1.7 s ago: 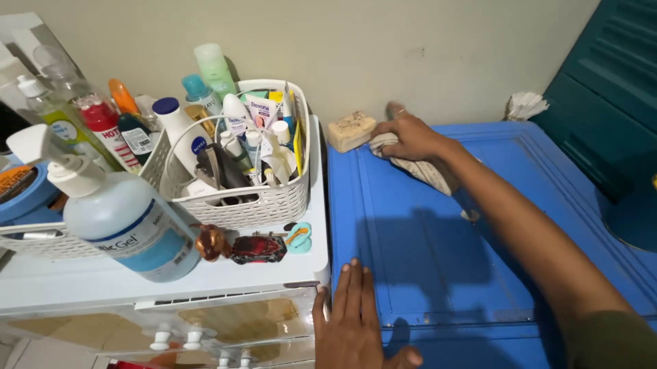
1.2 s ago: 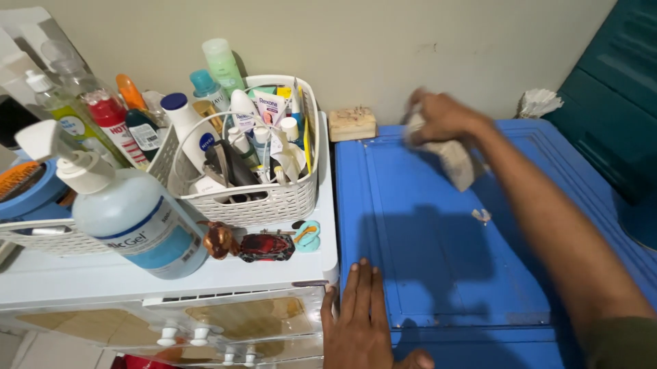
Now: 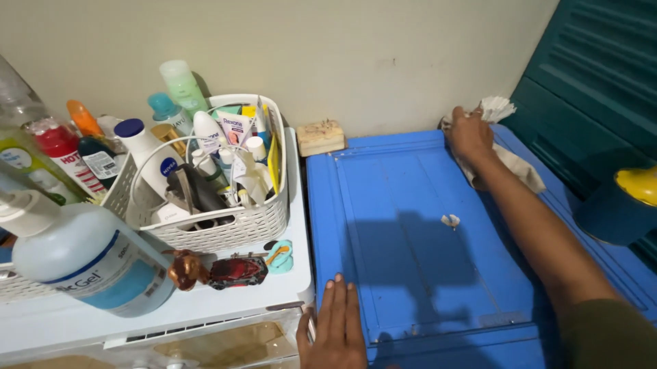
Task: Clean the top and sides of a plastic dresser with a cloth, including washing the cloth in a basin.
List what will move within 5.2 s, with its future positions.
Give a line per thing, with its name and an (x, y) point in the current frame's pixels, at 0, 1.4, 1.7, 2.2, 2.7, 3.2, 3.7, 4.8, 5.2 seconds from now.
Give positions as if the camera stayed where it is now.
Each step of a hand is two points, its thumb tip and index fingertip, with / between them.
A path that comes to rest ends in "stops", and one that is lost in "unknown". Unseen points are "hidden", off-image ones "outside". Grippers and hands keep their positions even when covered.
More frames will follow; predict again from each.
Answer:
beige cleaning cloth: (505, 164) (417, 157) (440, 152) (502, 143) (416, 160) (399, 165) (415, 167) (391, 176) (410, 176)
left hand: (400, 343)/(345, 284) (402, 358)/(341, 286) (403, 360)/(342, 285) (395, 353)/(343, 284) (407, 350)/(345, 283) (407, 348)/(347, 286) (403, 344)/(343, 284) (410, 351)/(345, 283) (405, 345)/(347, 285)
right hand: (447, 128)/(459, 113) (360, 153)/(356, 139) (382, 146)/(381, 139) (447, 131)/(450, 132) (365, 158)/(353, 149) (345, 162)/(331, 153) (369, 159)/(358, 149) (353, 160)/(341, 156) (382, 161)/(369, 152)

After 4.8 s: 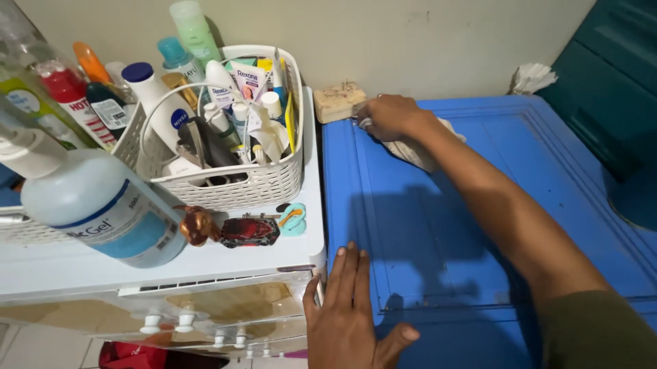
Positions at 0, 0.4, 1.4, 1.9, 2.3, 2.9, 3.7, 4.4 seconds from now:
beige cleaning cloth: (411, 149) (431, 150) (437, 139) (438, 155) (495, 155) (509, 151) (422, 179) (482, 299)
left hand: (420, 328)/(355, 256) (415, 323)/(357, 258) (419, 328)/(357, 256) (410, 325)/(356, 255) (409, 322)/(357, 257) (419, 323)/(357, 260) (372, 316)/(357, 256) (362, 322)/(337, 253)
right hand: (371, 128)/(359, 124) (402, 132)/(388, 121) (367, 126)/(355, 125) (415, 130)/(398, 125) (471, 129)/(456, 124) (460, 132)/(458, 127) (384, 167)/(361, 160) (440, 291)/(409, 278)

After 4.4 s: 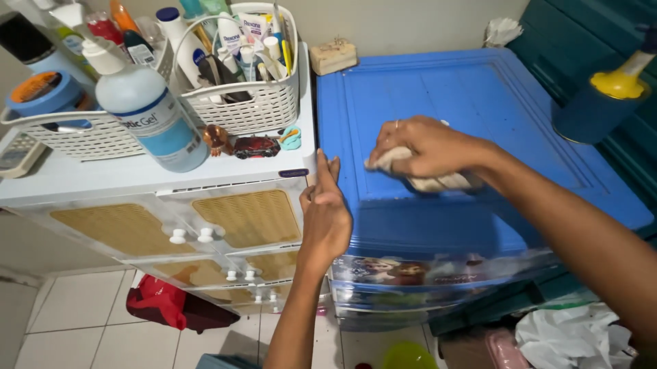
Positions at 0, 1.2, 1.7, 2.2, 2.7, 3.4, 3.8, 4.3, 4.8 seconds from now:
beige cleaning cloth: (423, 174) (440, 169) (509, 174) (624, 176) (613, 150) (409, 100) (417, 115) (427, 121) (418, 92)
blue and yellow spray bottle with green cap: (604, 100) (604, 100) (604, 100) (616, 95) (553, 6) (349, 82) (354, 84) stops
left hand: (331, 184)/(317, 152) (344, 190)/(315, 154) (501, 85)/(445, 58) (616, 96)/(590, 38) (573, 21)/outside (371, 97)/(343, 62) stops
right hand: (392, 171)/(370, 165) (405, 199)/(378, 199) (467, 187)/(437, 178) (602, 194)/(602, 167) (601, 157)/(625, 112) (389, 81)/(377, 75) (395, 104)/(383, 98) (408, 121)/(396, 114) (393, 81)/(383, 73)

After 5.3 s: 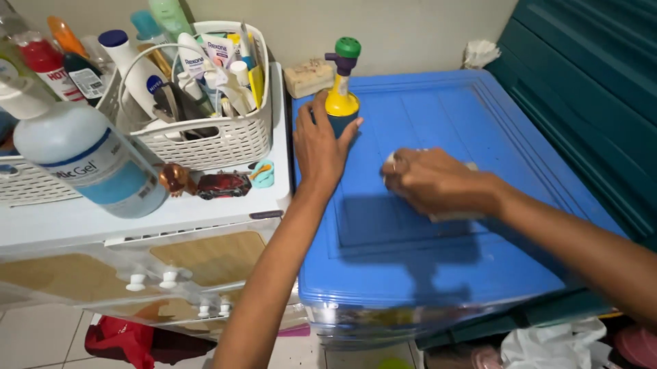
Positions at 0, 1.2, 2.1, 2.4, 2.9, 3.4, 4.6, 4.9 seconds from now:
beige cleaning cloth: (436, 195) (425, 210) (413, 108) (425, 116) (434, 108) (451, 106) (507, 124) (546, 170)
right hand: (401, 194)/(396, 189) (440, 227)/(413, 216) (354, 92)/(347, 85) (391, 92)/(381, 85) (412, 81)/(401, 68) (427, 93)/(403, 79) (497, 101)/(485, 83) (528, 135)/(511, 120)

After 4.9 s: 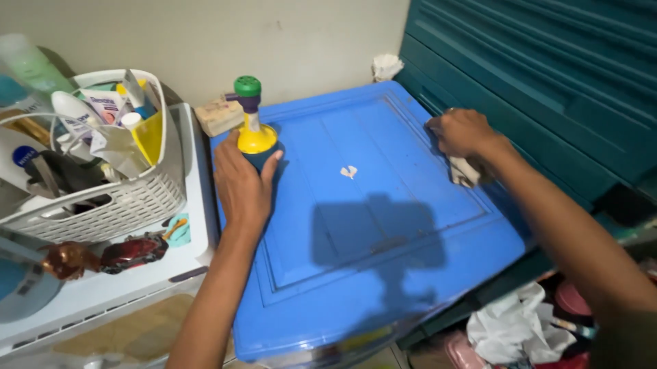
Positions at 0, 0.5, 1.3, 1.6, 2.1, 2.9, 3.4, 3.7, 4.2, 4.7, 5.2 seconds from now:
beige cleaning cloth: (464, 167) (444, 133) (415, 114) (411, 117) (469, 151) (472, 155) (439, 135) (414, 113) (424, 117) (473, 161) (449, 148)
blue and yellow spray bottle with green cap: (258, 145) (262, 142) (263, 138) (264, 138) (265, 137) (266, 135) (267, 136) (273, 138) stops
left hand: (280, 154)/(234, 130) (284, 152)/(240, 127) (287, 152)/(240, 124) (287, 151)/(242, 122) (287, 150)/(243, 124) (289, 150)/(243, 121) (290, 150)/(245, 121) (294, 154)/(251, 124) (294, 153)/(249, 123) (290, 154)/(247, 125) (293, 154)/(252, 125)
right hand: (442, 138)/(427, 126) (425, 94)/(413, 73) (393, 95)/(393, 90) (386, 100)/(390, 88) (433, 123)/(430, 119) (425, 126)/(439, 113) (408, 101)/(415, 92) (393, 85)/(393, 73) (401, 94)/(400, 77) (438, 138)/(437, 123) (418, 122)/(421, 102)

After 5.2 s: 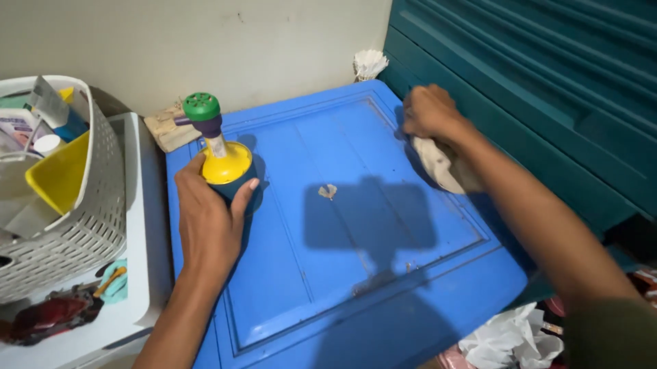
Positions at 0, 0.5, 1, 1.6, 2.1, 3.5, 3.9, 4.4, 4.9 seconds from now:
beige cleaning cloth: (439, 162) (403, 114) (401, 110) (341, 114) (314, 121) (279, 141) (305, 138) (381, 126) (371, 123)
blue and yellow spray bottle with green cap: (228, 168) (233, 164) (231, 165) (228, 166) (215, 168) (199, 163) (200, 166) (205, 169) (208, 170)
left hand: (256, 184)/(201, 152) (261, 181)/(205, 150) (259, 183)/(206, 149) (256, 182)/(201, 150) (245, 181)/(184, 155) (231, 172)/(165, 153) (233, 177)/(167, 156) (235, 182)/(172, 156) (239, 182)/(178, 156)
right hand: (404, 132)/(407, 110) (376, 82)/(370, 75) (373, 93)/(359, 84) (291, 118)/(280, 110) (258, 114)/(253, 114) (226, 125)/(218, 124) (256, 121)/(247, 121) (352, 99)/(341, 98) (362, 92)/(362, 82)

